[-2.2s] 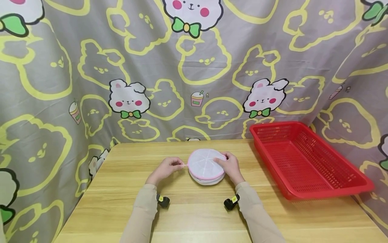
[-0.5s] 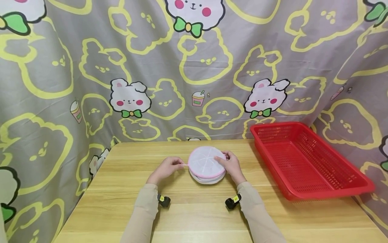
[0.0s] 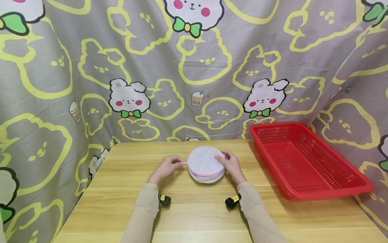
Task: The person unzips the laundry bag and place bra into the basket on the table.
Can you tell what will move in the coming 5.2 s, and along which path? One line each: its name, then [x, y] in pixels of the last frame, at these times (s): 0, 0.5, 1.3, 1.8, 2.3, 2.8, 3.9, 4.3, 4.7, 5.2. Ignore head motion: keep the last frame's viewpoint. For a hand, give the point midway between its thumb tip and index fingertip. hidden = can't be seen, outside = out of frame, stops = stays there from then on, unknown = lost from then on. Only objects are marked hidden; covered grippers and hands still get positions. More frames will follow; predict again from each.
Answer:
left hand: [183, 165] [183, 163] [185, 159] stops

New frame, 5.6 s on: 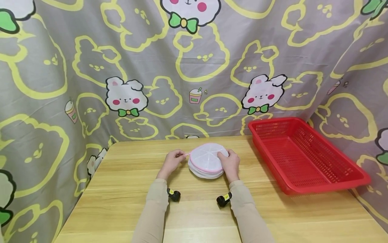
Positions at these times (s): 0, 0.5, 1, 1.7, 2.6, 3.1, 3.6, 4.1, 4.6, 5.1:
right hand: [222, 153] [223, 153] [223, 151] [227, 149] [221, 145] [218, 146] [217, 149] stops

